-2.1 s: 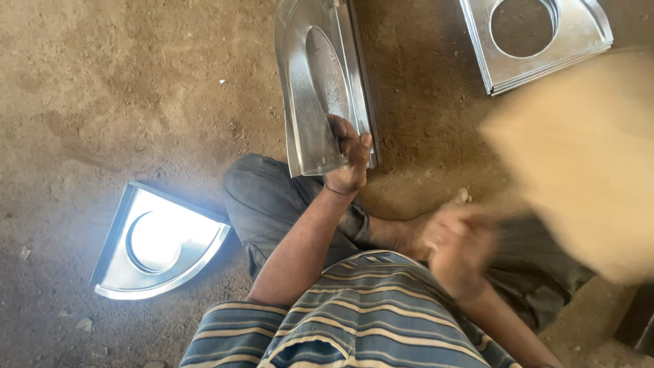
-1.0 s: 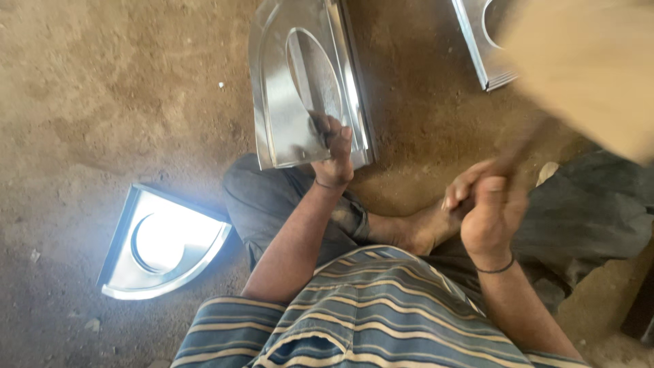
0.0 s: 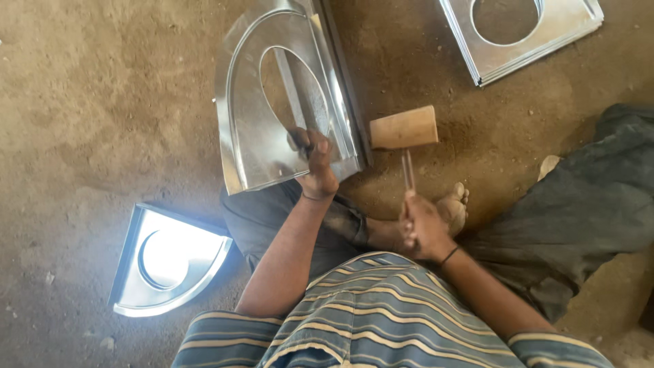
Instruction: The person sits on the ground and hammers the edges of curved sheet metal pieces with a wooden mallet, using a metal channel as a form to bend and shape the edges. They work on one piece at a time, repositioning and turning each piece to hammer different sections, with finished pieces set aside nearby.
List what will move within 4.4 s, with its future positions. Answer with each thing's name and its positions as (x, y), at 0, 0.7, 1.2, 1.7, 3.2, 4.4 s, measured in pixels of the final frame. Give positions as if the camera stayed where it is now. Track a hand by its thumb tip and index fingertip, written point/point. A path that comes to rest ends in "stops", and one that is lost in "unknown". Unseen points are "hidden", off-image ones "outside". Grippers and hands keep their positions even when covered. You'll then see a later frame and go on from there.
wooden mallet: (405, 133) (442, 127) (364, 57) (363, 51) outside outside
quarter-circle sheet metal piece with round hole: (289, 99) (289, 101) (306, 126) (304, 124) (333, 117) (311, 130)
left hand: (326, 147)/(323, 145) (320, 141)/(316, 137) (352, 189)/(320, 157) (308, 77)/(296, 72) (333, 66)/(329, 58) (314, 61)/(319, 77)
right hand: (414, 190)/(410, 211) (417, 189)/(410, 210) (351, 144)/(365, 144) (353, 140)/(364, 140) (415, 89)/(407, 87) (443, 74)/(421, 95)

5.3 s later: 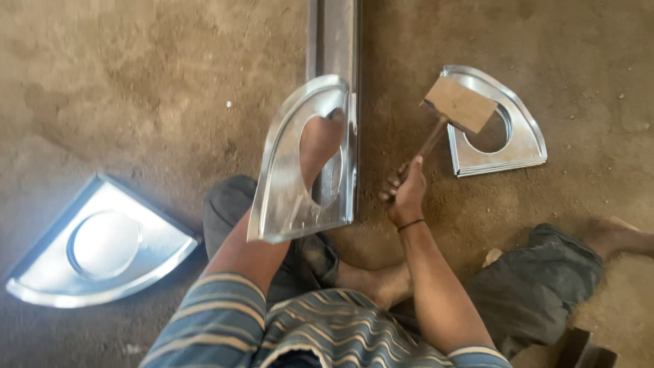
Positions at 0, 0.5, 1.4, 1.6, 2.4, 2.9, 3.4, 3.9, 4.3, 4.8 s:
wooden mallet: (458, 109) (383, 99) (394, 98) (400, 96) (398, 108) (420, 102) (508, 163) (403, 173) (517, 216) (404, 191)
quarter-circle sheet metal piece with round hole: (310, 162) (304, 156) (324, 153) (324, 142) (313, 145) (309, 151) (306, 156) (308, 150) stops
left hand: (336, 111)/(331, 128) (340, 126)/(332, 123) (307, 168)/(320, 193) (313, 167)/(326, 190) (341, 191)/(334, 187) (336, 198)/(326, 190) (331, 197)/(319, 192) (330, 197)/(322, 192) stops
right hand: (411, 158)/(398, 174) (347, 167)/(354, 171) (349, 162)/(361, 168) (351, 156)/(364, 163) (393, 187)/(387, 196) (406, 197)/(392, 210) (420, 233)/(403, 236) (401, 240)/(391, 250) (435, 240)/(419, 239) (392, 241)/(384, 246)

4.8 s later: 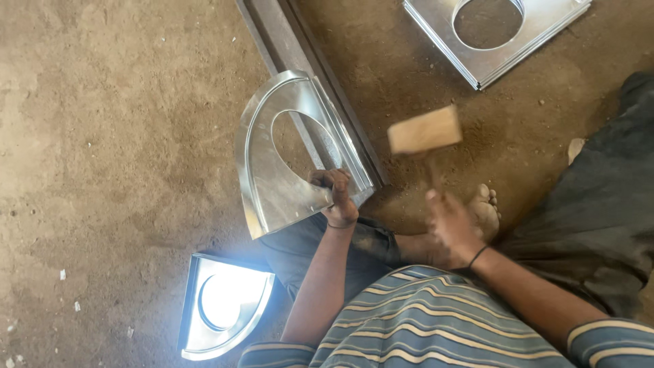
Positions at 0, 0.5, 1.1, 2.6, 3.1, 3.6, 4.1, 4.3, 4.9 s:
wooden mallet: (425, 135) (411, 154) (390, 126) (554, 72) (418, 112) (424, 86) (458, 79) (393, 92) (392, 83)
quarter-circle sheet metal piece with round hole: (301, 155) (301, 152) (302, 155) (308, 183) (311, 183) (311, 189) stops
left hand: (342, 181)/(337, 181) (343, 179)/(338, 179) (346, 186)/(338, 185) (352, 208)/(349, 204) (355, 213)/(345, 210) (353, 218)/(344, 213) (353, 222)/(344, 216) stops
right hand: (440, 189)/(437, 198) (431, 203)/(432, 216) (423, 169)/(420, 180) (444, 159)/(432, 168) (421, 180)/(423, 196) (423, 163)/(422, 166) (430, 156)/(425, 180) (401, 156)/(406, 170) (397, 146)/(405, 160)

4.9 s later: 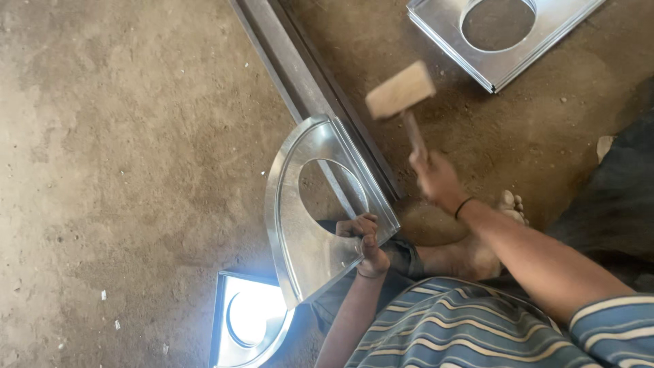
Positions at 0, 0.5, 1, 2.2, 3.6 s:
wooden mallet: (401, 95) (377, 95) (449, 72) (431, 131) (430, 129)
quarter-circle sheet metal piece with round hole: (326, 208) (327, 210) (325, 203) (314, 175) (318, 188)
left hand: (371, 238)/(361, 231) (372, 236)/(361, 230) (367, 229)/(358, 224) (351, 198)/(350, 197) (359, 211)/(357, 210)
right hand: (410, 156)/(419, 169) (410, 144)/(410, 159) (423, 148)/(421, 160) (446, 196)/(445, 208) (428, 198)/(427, 209)

